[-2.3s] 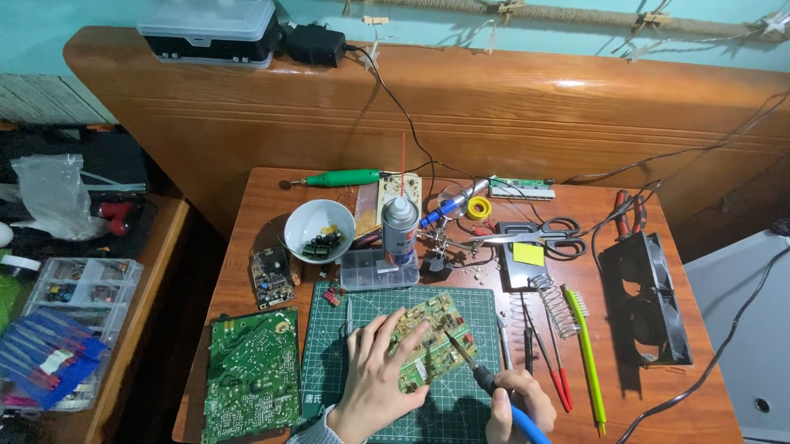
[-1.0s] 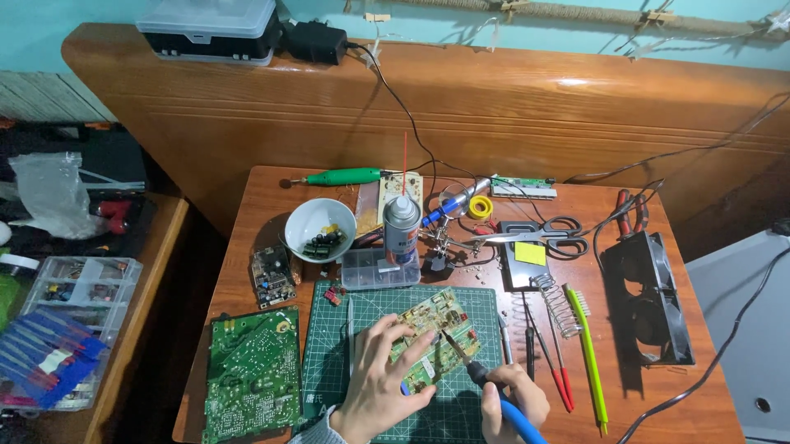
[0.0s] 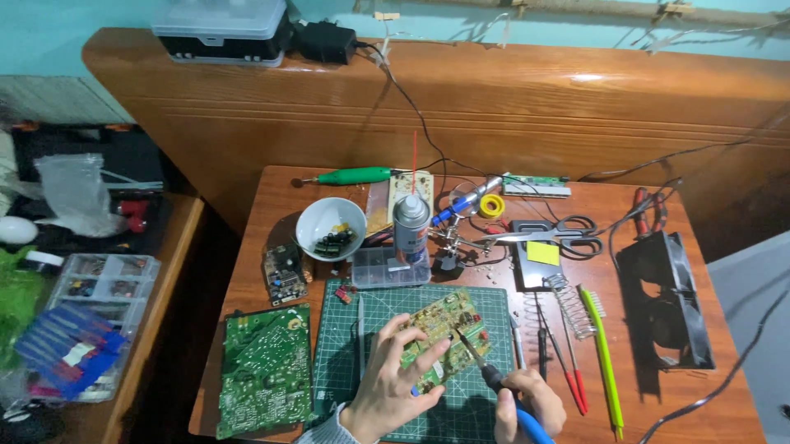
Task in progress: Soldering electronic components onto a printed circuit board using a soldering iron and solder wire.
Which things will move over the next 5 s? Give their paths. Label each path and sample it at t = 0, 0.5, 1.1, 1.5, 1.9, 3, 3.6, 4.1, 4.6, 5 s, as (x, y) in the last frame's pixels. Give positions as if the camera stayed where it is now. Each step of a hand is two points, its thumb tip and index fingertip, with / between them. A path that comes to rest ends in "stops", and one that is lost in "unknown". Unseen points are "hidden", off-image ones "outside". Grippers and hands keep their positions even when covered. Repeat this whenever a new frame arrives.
left hand: (443, 385)/(446, 339) (439, 385)/(447, 344) (439, 386)/(448, 345) (440, 386)/(447, 341) (436, 386)/(445, 341) (437, 386)/(447, 340) (438, 389)/(444, 335) (434, 388)/(434, 321) (435, 390)/(429, 316) (436, 391)/(434, 323)

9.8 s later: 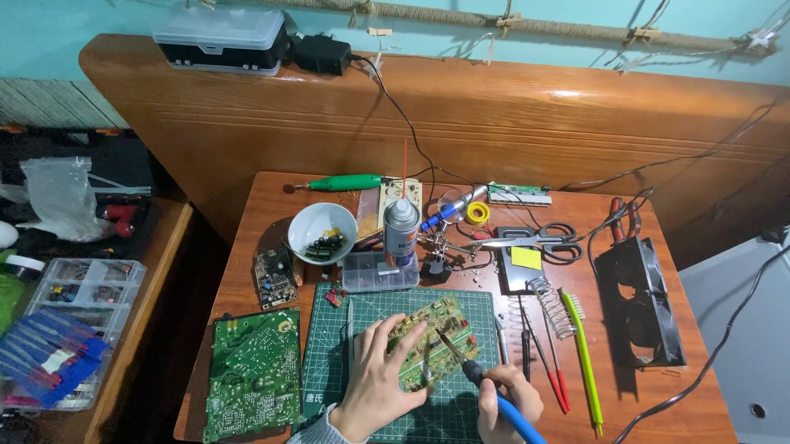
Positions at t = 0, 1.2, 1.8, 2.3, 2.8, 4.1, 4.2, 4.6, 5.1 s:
small yellow-green circuit board: (430, 345) (431, 344) (431, 343) (431, 342) (431, 343) (439, 362) stops
blue-handled soldering iron: (488, 385) (484, 382) (483, 383) (482, 382) (483, 382) (489, 348) stops
left hand: (427, 389)/(423, 323) (430, 387)/(423, 324) (429, 387)/(424, 325) (429, 386)/(422, 323) (430, 388)/(422, 323) (433, 402)/(441, 354) stops
right hand: (486, 379)/(484, 379) (482, 376)/(479, 374) (480, 374)/(477, 373) (478, 376)/(474, 375) (480, 375)/(476, 373) (458, 351)/(475, 322) stops

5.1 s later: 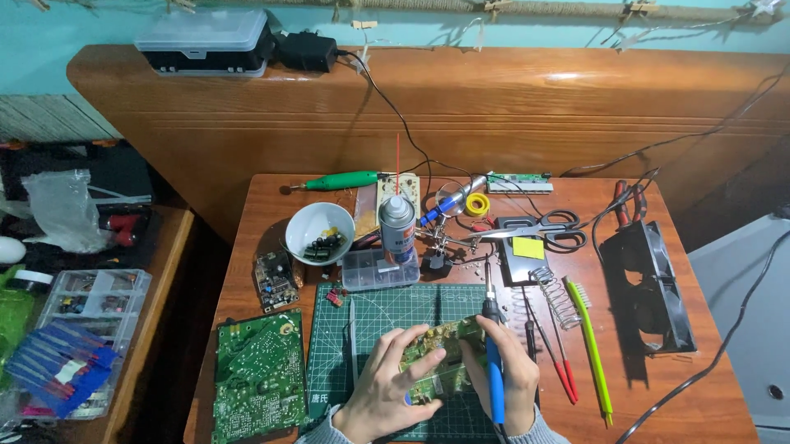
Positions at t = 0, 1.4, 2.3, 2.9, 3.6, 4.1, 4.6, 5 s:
small yellow-green circuit board: (442, 359) (434, 344) stops
blue-handled soldering iron: (492, 345) (493, 375) (483, 377) (485, 378) stops
left hand: (439, 402)/(441, 348) (433, 390)/(423, 317) (440, 391)/(413, 310) (442, 386)/(412, 310) (437, 384)/(414, 315) (445, 380)/(418, 317) (442, 381)/(417, 317) (438, 383)/(417, 317)
right hand: (463, 345)/(478, 317) (486, 371)/(490, 361) (473, 372)/(478, 363) (479, 375)/(483, 366) (483, 378)/(486, 370) (479, 378)/(482, 370) (476, 379)/(479, 370) (483, 382)/(486, 372)

